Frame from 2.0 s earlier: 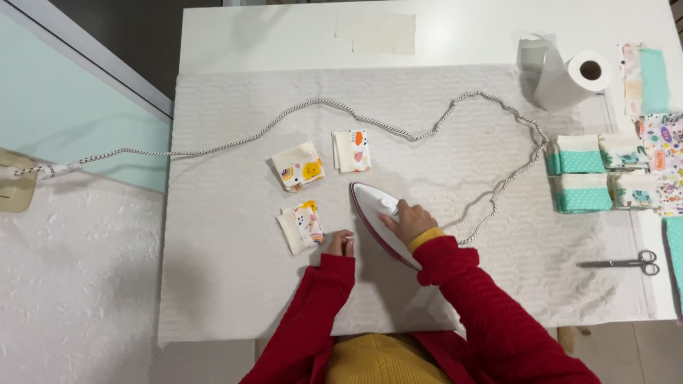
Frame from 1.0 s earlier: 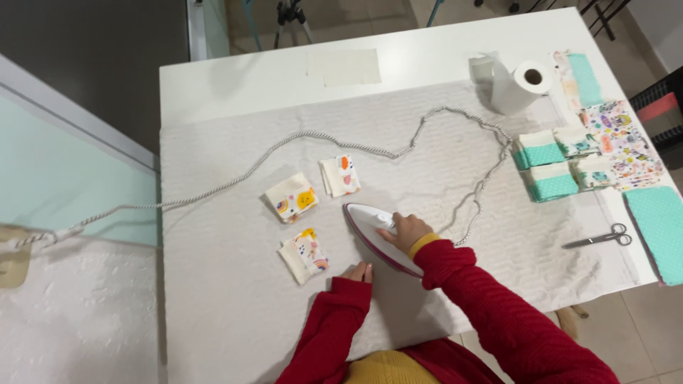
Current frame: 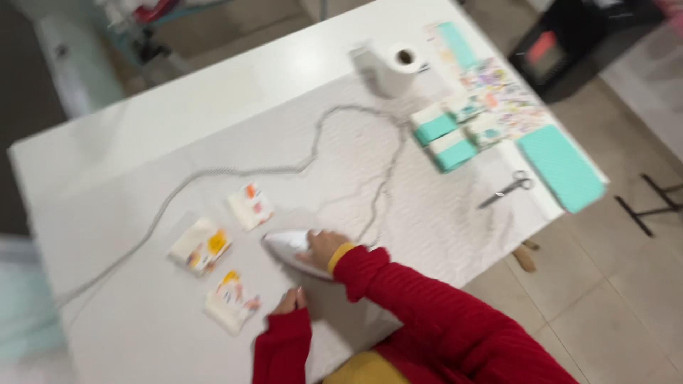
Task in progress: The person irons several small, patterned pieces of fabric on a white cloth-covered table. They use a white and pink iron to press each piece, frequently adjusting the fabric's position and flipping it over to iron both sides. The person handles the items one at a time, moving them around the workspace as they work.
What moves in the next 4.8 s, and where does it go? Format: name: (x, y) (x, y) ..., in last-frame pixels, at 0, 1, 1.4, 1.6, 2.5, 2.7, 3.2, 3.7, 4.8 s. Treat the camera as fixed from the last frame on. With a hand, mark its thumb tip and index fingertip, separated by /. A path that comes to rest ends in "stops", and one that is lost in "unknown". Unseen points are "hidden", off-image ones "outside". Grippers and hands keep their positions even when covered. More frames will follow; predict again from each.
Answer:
white and pink iron: (299, 253) (302, 261) (302, 256) (302, 255) (302, 255) (306, 253) (312, 251) (317, 248) (323, 258)
left hand: (298, 289)/(301, 294) (206, 242)/(192, 229) (219, 219)/(212, 202) (235, 210)/(225, 199) (232, 208)/(219, 196) (235, 225)/(219, 206) (303, 289)/(295, 272) (295, 267)/(284, 255) (312, 293)/(304, 287)
right hand: (298, 256)/(314, 237) (299, 264)/(315, 244) (299, 258)/(318, 243) (298, 254)/(318, 240) (300, 256)/(319, 239) (303, 254)/(322, 242) (305, 250)/(326, 239) (311, 245)/(333, 234) (319, 254)/(338, 243)

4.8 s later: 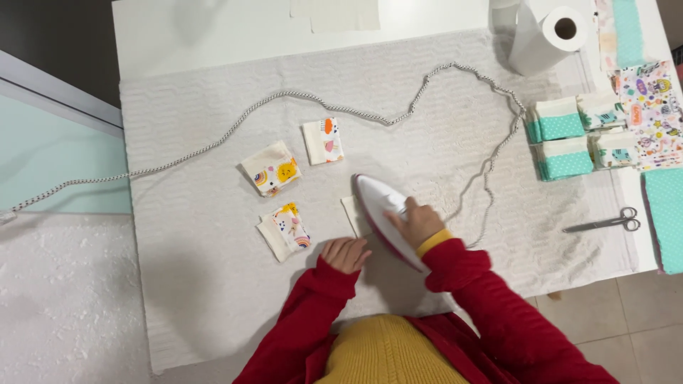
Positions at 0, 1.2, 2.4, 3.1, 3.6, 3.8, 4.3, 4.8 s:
white and pink iron: (387, 219) (377, 209) (409, 190) (411, 189) (408, 193) (410, 194) (408, 201) (373, 219)
folded cream fabric with rainbow and pink print: (355, 215) (355, 215) (364, 204) (324, 140) stops
folded cream fabric with cloud and rainbow print: (285, 230) (285, 230) (285, 230) (285, 230) (289, 234) (294, 237) (372, 216) hidden
left hand: (368, 250)/(363, 241) (351, 246)/(347, 243) (356, 194)/(344, 183) (298, 133)/(288, 109) (275, 233)/(262, 222) (279, 229)/(268, 226) (355, 210)/(345, 192) (325, 176)/(319, 158)
right hand: (387, 214)/(407, 209) (374, 201)/(397, 200) (406, 184)/(430, 187) (406, 184)/(428, 186) (405, 185)/(428, 189) (408, 184)/(431, 190) (412, 196)/(433, 194) (374, 217)/(395, 210)

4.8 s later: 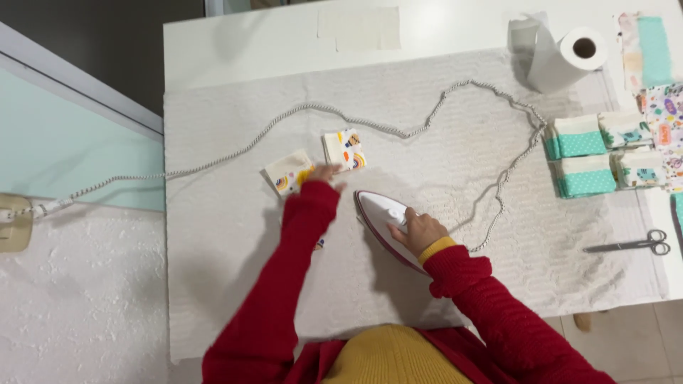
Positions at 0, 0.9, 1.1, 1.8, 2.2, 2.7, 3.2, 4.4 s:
white and pink iron: (388, 227) (390, 223) (390, 223) (391, 222) (392, 223) (397, 219) (393, 219) (438, 226)
folded cream fabric with rainbow and pink print: (344, 150) (341, 123) (343, 147) stops
left hand: (344, 184)/(340, 167) (334, 128)/(336, 117) (331, 161)/(338, 158) (335, 145)/(333, 133) (345, 136)/(342, 115) (355, 240)/(355, 228) (361, 262)/(364, 254) (381, 255)/(381, 232)
right hand: (389, 225)/(411, 220) (390, 224)/(411, 219) (390, 225)/(411, 219) (392, 225)/(413, 220) (394, 227)/(415, 221) (393, 223)/(414, 218) (387, 228)/(408, 220) (438, 222)/(460, 220)

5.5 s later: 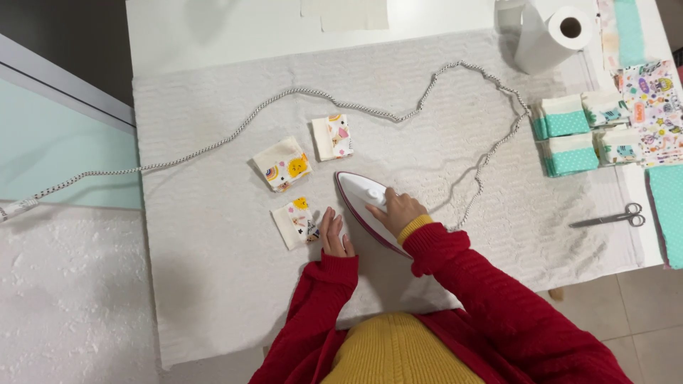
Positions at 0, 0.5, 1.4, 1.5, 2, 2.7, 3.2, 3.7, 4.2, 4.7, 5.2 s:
white and pink iron: (370, 208) (391, 207) (438, 197) (428, 198) (374, 206) (376, 207) (387, 205) (424, 198) stops
folded cream fabric with cloud and rainbow print: (374, 214) (374, 214) (378, 190) (379, 205) (376, 205) (368, 206) (368, 206) (368, 206) (368, 207) (340, 140) (328, 137)
left hand: (342, 234)/(338, 216) (359, 221)/(349, 203) (370, 207)/(372, 199) (373, 223)/(374, 217) (351, 246)/(346, 237) (357, 245)/(353, 221) (359, 231)/(359, 213) (366, 236)/(372, 230) (341, 195)/(343, 192) (330, 129)/(328, 124) (297, 132)/(288, 123)
right hand: (369, 209)/(394, 200) (390, 201)/(412, 198) (439, 192)/(461, 193) (430, 194)/(451, 195) (372, 206)/(396, 199) (373, 203)/(397, 198) (386, 201)/(409, 199) (423, 192)/(444, 193) stops

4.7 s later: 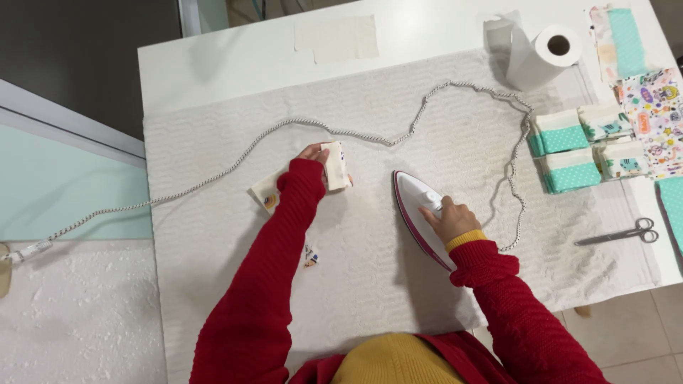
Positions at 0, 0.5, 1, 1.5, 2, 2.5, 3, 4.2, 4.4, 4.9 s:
white and pink iron: (422, 215) (423, 216) (424, 218) (425, 218) (376, 240) (376, 232) (380, 230) stops
folded cream fabric with sun and dark print: (309, 256) (309, 256) (296, 256) (365, 241) hidden hidden hidden hidden hidden hidden
left hand: (327, 155)/(325, 150) (294, 160)/(285, 152) (286, 254)/(278, 243) (353, 231)/(348, 225) (340, 241)/(342, 232) (342, 244)/(344, 236) (343, 243)/(341, 233) (343, 243)/(343, 234) stops
right hand: (420, 210)/(443, 212) (421, 210)/(445, 211) (421, 212)/(445, 211) (422, 211)/(447, 210) (373, 243)/(397, 231) (369, 234)/(393, 227) stops

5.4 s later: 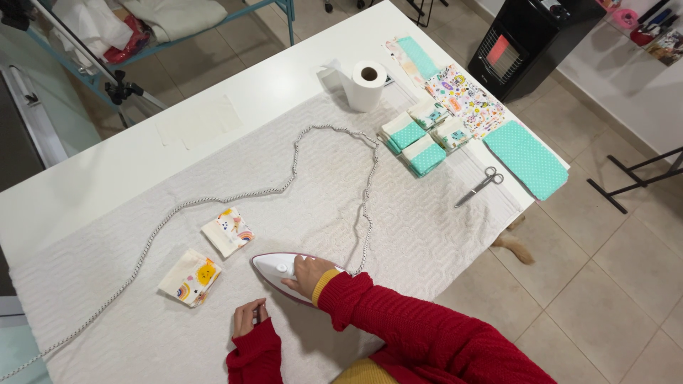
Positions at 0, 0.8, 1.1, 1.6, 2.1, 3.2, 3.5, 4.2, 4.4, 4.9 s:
white and pink iron: (291, 275) (325, 262) (304, 276) (291, 264) (306, 254) (282, 280) (284, 277) (331, 261) (343, 256) (318, 276)
left hand: (264, 307)/(264, 299) (284, 316)/(278, 300) (288, 311)/(283, 295) (283, 310)/(280, 294) (279, 316)/(272, 302) (262, 314)/(260, 302) (264, 308)/(260, 299) (281, 292)/(266, 288) (282, 286)/(269, 287) (311, 325)/(299, 316)
right hand: (283, 282)/(306, 268) (318, 261)/(339, 253) (298, 274)/(320, 261) (283, 265)/(305, 253) (298, 252)/(320, 240) (277, 285)/(300, 267) (280, 280)/(302, 263) (326, 256)/(347, 249) (337, 251)/(358, 244) (318, 269)/(335, 261)

